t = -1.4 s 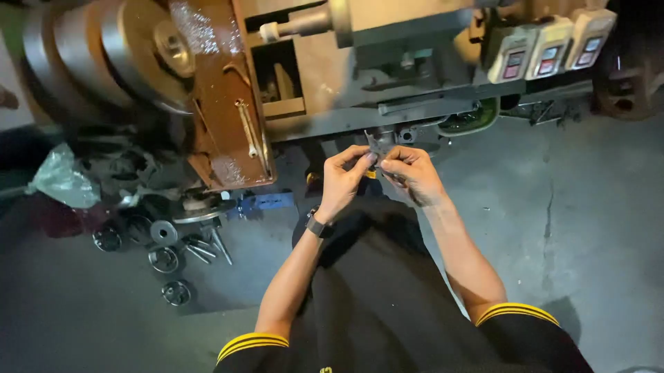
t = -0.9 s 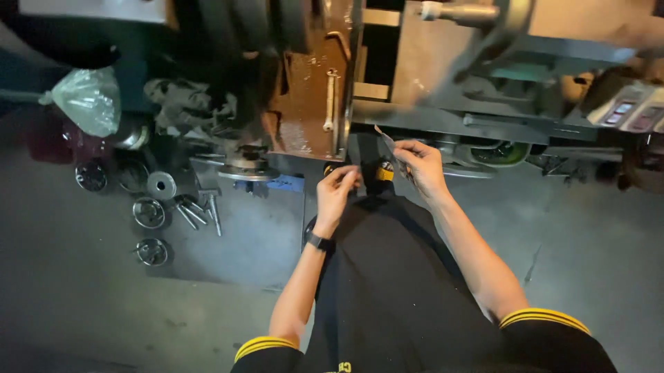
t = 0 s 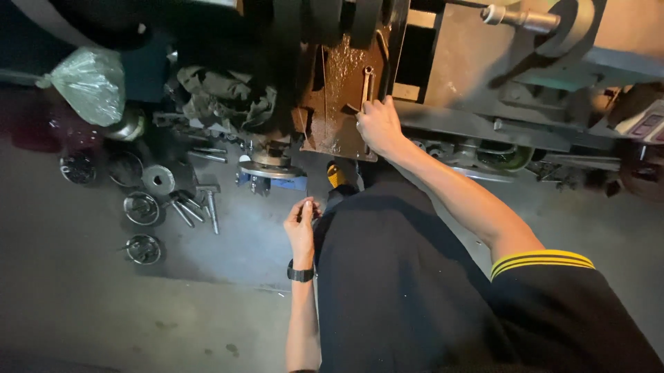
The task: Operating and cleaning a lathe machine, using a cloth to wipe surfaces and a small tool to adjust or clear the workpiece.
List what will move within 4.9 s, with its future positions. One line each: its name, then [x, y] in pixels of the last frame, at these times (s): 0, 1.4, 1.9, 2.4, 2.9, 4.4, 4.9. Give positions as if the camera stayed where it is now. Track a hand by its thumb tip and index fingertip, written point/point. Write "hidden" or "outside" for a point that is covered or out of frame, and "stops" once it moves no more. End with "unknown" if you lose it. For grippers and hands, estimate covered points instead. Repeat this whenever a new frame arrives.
small thin abrasive strip: [354, 110] [393, 8] outside [399, 23] outside outside outside
left hand: [308, 202]/[312, 200] outside outside outside outside outside outside
right hand: [359, 121]/[362, 120] [396, 27]/[396, 7] [426, 18]/[418, 17] [407, 39]/[387, 27] [421, 8]/[419, 7] [427, 6]/outside [417, 9]/[418, 12]

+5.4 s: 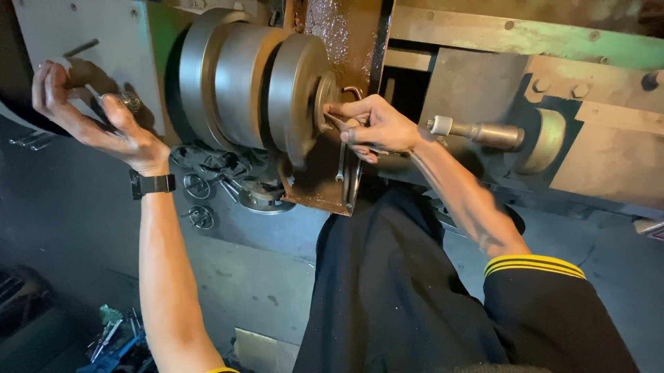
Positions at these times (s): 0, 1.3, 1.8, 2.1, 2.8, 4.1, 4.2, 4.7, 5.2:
right hand: [339, 138]/[337, 142] [338, 138]/[318, 118] [337, 140]/[330, 136] [341, 140]/[320, 111] [335, 136]/[355, 134] [336, 140]/[317, 119] [338, 141]/[317, 114] [335, 140]/[343, 139] [335, 142]/[346, 138]

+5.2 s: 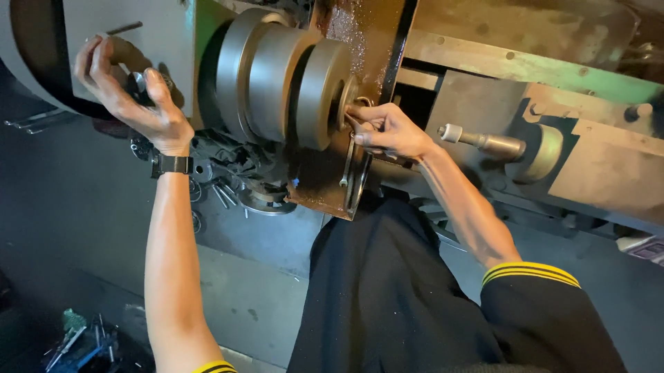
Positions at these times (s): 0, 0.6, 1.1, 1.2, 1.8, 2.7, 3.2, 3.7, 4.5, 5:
left hand: [145, 75]/[109, 40] [142, 82]/[107, 51] [140, 86]/[101, 58] [145, 89]/[100, 59] [141, 88]/[101, 60] [134, 86]/[100, 55] [135, 86]/[101, 58] stops
right hand: [354, 139]/[364, 137] [355, 143]/[339, 124] [355, 144]/[338, 122] [350, 143]/[373, 139] [353, 147]/[349, 142] [353, 143]/[351, 140] [352, 144]/[360, 144] [352, 145]/[367, 144] [353, 146]/[363, 146] [355, 145]/[372, 142]

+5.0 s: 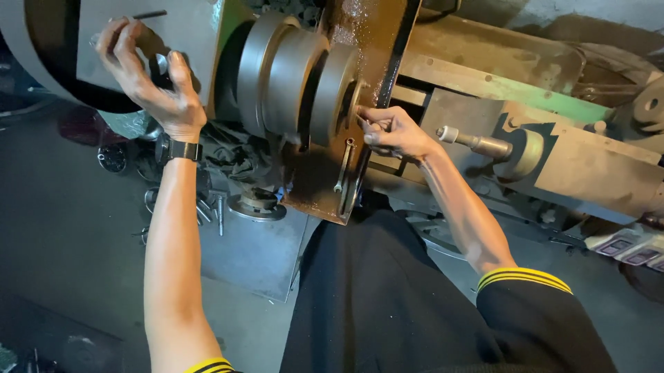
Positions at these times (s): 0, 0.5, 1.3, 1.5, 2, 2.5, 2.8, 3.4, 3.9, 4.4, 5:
left hand: [172, 57]/[144, 28] [174, 53]/[143, 20] [176, 50]/[150, 23] [177, 50]/[151, 23] [177, 48]/[151, 21] [178, 50]/[155, 23] stops
right hand: [364, 138]/[380, 136] [390, 145]/[383, 124] [374, 116]/[365, 104] [363, 123]/[353, 112] [369, 129]/[363, 135] [366, 127]/[362, 134] [364, 125]/[374, 133] [362, 128]/[365, 135] [366, 129]/[349, 123] [361, 126]/[353, 129] [362, 129]/[374, 138]

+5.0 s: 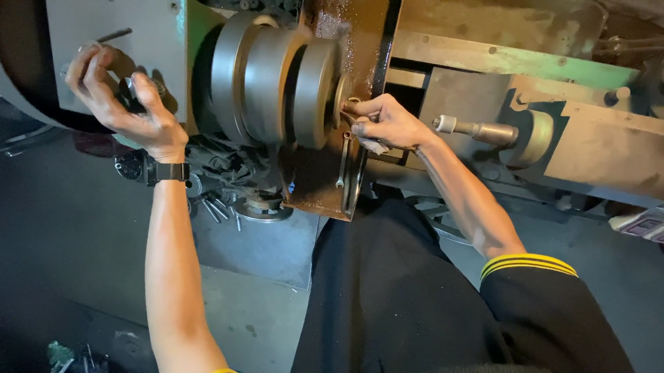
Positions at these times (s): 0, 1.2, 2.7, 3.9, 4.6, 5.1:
small thin abrasive strip: [354, 123] [354, 122] [365, 118] [601, 219] hidden hidden
dirty olive-grey cloth: [222, 163] [222, 163] [222, 163] [222, 163] [222, 163] [163, 222]
left hand: [134, 77]/[114, 53] [135, 76]/[118, 53] [131, 83]/[102, 54] [137, 74]/[94, 69] [248, 168]/[181, 150] [129, 281]/[115, 284]
right hand: [350, 129]/[363, 138] [348, 129]/[347, 134] [377, 161]/[375, 128] [595, 218]/[595, 217] [386, 243]/[386, 237] [284, 259]/[280, 251]

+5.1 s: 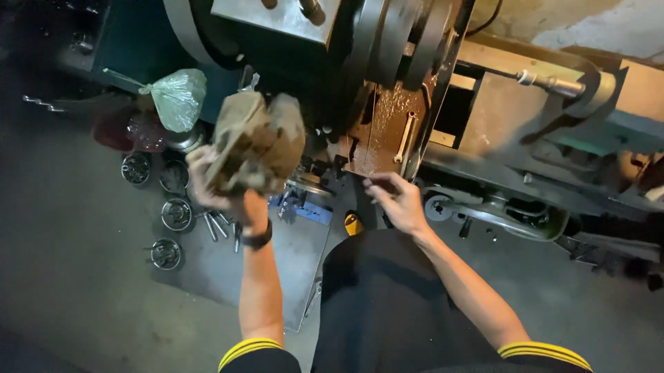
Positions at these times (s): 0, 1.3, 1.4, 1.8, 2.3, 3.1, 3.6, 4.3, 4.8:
dirty olive-grey cloth: [254, 143] [410, 190] [474, 178] [447, 109] [436, 100] [432, 109] [442, 111] [422, 117] [374, 160]
round steel lathe chuck: [399, 39] [399, 39] [399, 39] [399, 39] [394, 33] outside [398, 35] [401, 28] [401, 28]
left hand: [244, 159]/[225, 163] [364, 178]/[329, 166] [434, 188]/[433, 184] [495, 101]/[500, 83] outside outside outside [362, 113]/[358, 103] [386, 184]/[341, 119]
right hand: [370, 188]/[367, 179] [560, 230]/[539, 227] [585, 189]/[554, 186] [445, 105]/[463, 77] [450, 67]/[451, 46] [439, 70]/[446, 52] [462, 79]/[467, 67] [439, 84]/[432, 77] [406, 143]/[396, 143]

